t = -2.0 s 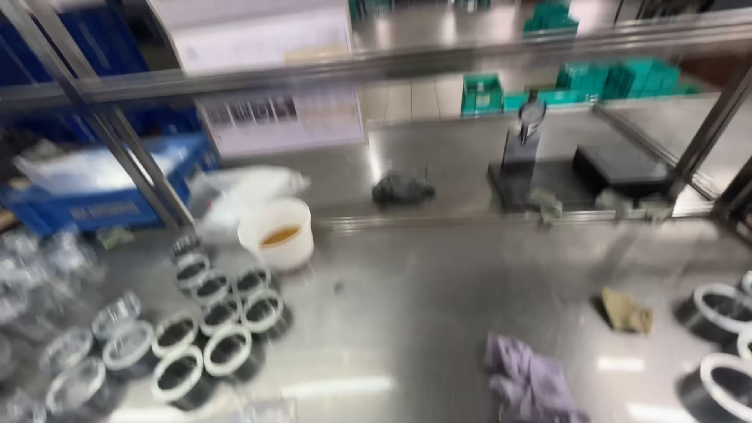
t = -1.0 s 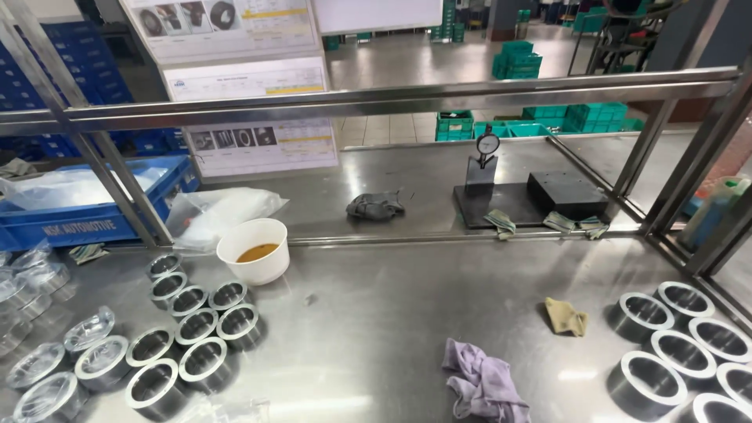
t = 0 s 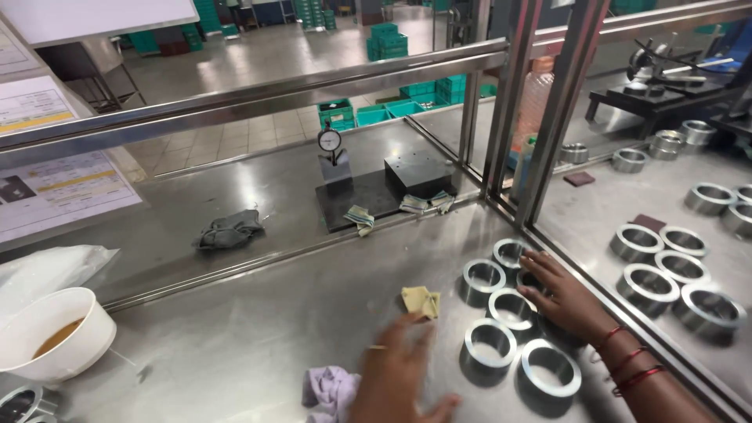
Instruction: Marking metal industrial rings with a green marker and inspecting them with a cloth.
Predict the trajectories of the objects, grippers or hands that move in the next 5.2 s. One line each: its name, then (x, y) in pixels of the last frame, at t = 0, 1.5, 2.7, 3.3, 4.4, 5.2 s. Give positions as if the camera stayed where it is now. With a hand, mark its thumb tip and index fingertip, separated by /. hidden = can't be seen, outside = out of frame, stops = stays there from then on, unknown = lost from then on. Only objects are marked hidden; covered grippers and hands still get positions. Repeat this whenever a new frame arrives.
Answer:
shiny metal ring: (483, 282) (400, 365) (387, 360) stops
shiny metal ring: (511, 313) (430, 416) (413, 404) stops
shiny metal ring: (511, 256) (417, 336) (409, 328) (415, 321) stops
shiny metal ring: (549, 375) outside outside stops
shiny metal ring: (564, 323) (490, 422) (473, 418) stops
shiny metal ring: (535, 283) (434, 387) (436, 380) (440, 360) stops
left hand: (472, 398)/(445, 329) outside/(422, 396) outside outside unknown
right hand: (523, 289)/(523, 260) (441, 371)/(428, 330) (448, 340)/(439, 324) outside outside unknown

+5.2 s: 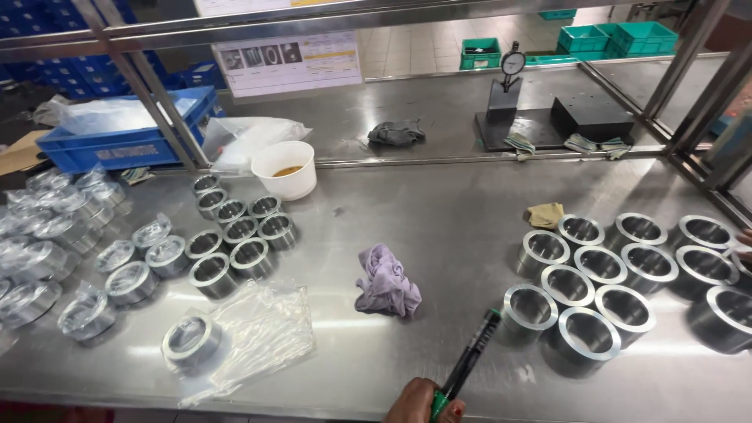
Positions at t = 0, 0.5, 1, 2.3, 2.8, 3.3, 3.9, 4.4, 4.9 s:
black marker pen with green end: (469, 360) (571, 378) (607, 255) (614, 294) (596, 289) (561, 287) (638, 243) (632, 241) (680, 241)
green marker cap: (438, 404) (529, 418) (473, 410) (465, 378) (455, 382) (456, 387) (455, 382) (464, 372) (474, 375)
left hand: (460, 402)/(432, 408) (541, 416)/(510, 415) (498, 399)/(471, 396) (487, 362)/(465, 375) (477, 361)/(454, 379) (478, 370)/(455, 381) (483, 367)/(460, 373) (494, 355)/(469, 364) (507, 358)/(478, 366)

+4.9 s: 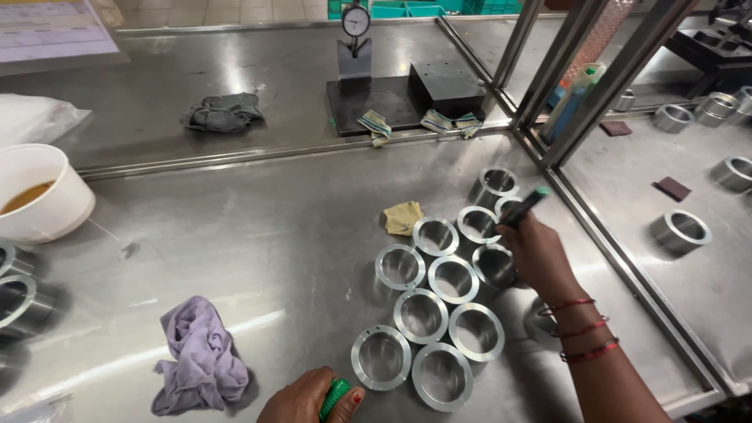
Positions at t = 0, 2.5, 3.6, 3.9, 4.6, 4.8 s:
black marker pen with green end: (521, 210) (594, 168) (508, 291) (518, 291) (488, 319) (405, 321)
green marker cap: (334, 398) (349, 382) (350, 380) (326, 389) (321, 388) (315, 385)
left hand: (359, 386)/(332, 398) (349, 375)/(336, 386) (370, 381)/(351, 381) (345, 388)/(325, 387) (326, 398)/(308, 394) (320, 403)/(302, 390)
right hand: (502, 229)/(509, 221) (561, 183)/(565, 185) (491, 307)/(497, 292) (499, 311)/(503, 304) (470, 348)/(467, 335) (390, 348)/(384, 332)

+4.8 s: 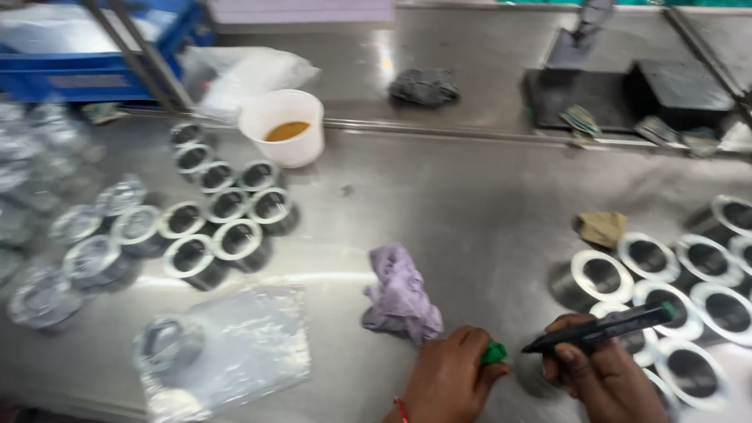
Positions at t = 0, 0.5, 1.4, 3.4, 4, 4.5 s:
black marker pen with green end: (599, 330) (513, 318) (512, 162) stops
green marker cap: (493, 354) (468, 354) (503, 185) stops
purple cloth: (401, 296) (401, 296) (380, 331) hidden hidden hidden
small yellow cloth: (602, 228) (602, 228) (602, 228) (272, 93) (281, 94) (276, 89)
left hand: (509, 371)/(488, 353) (467, 355)/(445, 307) (367, 302)/(358, 265) unknown
right hand: (567, 350)/(560, 332) (497, 339)/(494, 327) (392, 372)/(386, 353) (279, 100)/(282, 89) (289, 94)/(285, 87) (290, 94)/(279, 91)

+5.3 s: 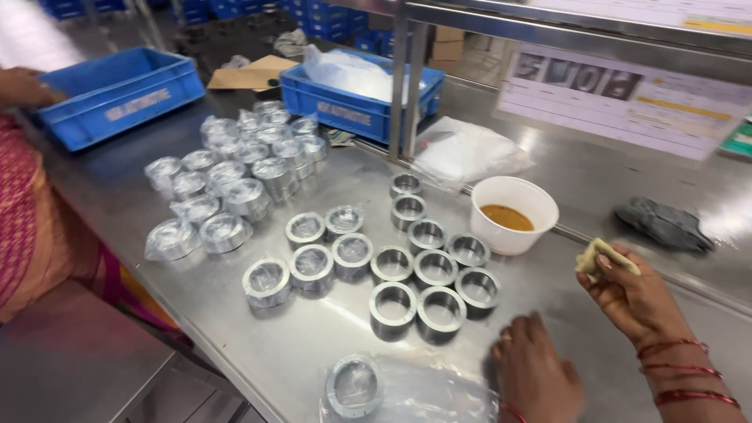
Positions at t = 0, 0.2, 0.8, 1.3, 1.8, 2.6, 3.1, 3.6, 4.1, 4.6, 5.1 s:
small yellow cloth: (603, 261) (692, 312) outside outside outside outside outside outside outside outside outside
shiny metal ring: hidden hidden outside outside outside outside (547, 358) stops
shiny metal ring: outside outside outside outside outside outside outside outside outside outside (632, 414)
left hand: (569, 372)/(534, 322) (542, 355)/(517, 312) outside outside outside outside/(648, 413) outside outside outside outside outside
right hand: (606, 256)/(601, 246) (692, 303)/(682, 293) outside outside unknown

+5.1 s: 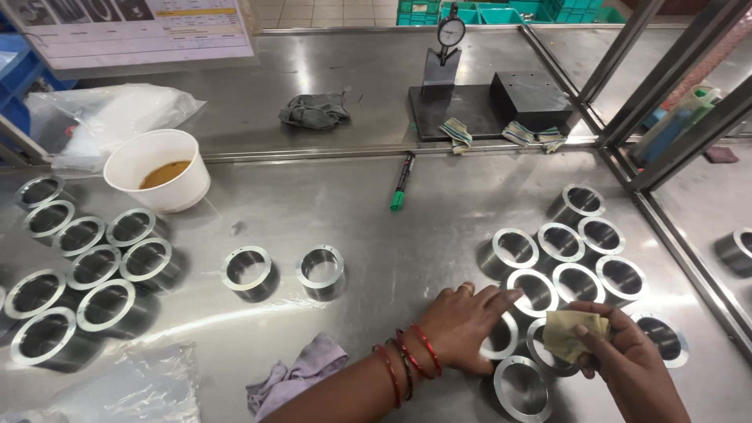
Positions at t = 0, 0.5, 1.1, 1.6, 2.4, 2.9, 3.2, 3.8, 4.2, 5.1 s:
small yellow cloth: (573, 334) (501, 324) (538, 311) (593, 311) (522, 321) (600, 352) (610, 381) (530, 341) (552, 346) (534, 354)
shiny metal ring: (496, 335) (475, 337) (447, 282) (392, 253) stops
shiny metal ring: (511, 253) (511, 253) (511, 253) (523, 261) (498, 333) (402, 314) (376, 313) stops
shiny metal ring: (522, 389) (522, 389) (522, 389) (522, 389) (522, 389) (522, 389) (534, 386) (505, 346) (481, 302) (444, 248)
shiny metal ring: (551, 348) (551, 348) (551, 348) (551, 348) (551, 348) (551, 348) (551, 348) (551, 348) (551, 348) (509, 357)
left hand: (489, 373)/(514, 294) (484, 344)/(453, 292) (464, 309)/(451, 262) (506, 286)/(530, 251) (505, 368)/(491, 296) (437, 353)/(437, 306) outside/(514, 361) (518, 379)/(502, 326) (501, 339)/(485, 284) (525, 360)/(495, 301)
right hand: (583, 331)/(574, 314) (501, 344)/(497, 288) (555, 322)/(576, 279) (602, 316)/(594, 292) (523, 330)/(510, 281) (619, 358)/(599, 321) (623, 374)/(609, 358) (540, 354)/(533, 350) (575, 351)/(569, 309) (535, 351)/(517, 316)

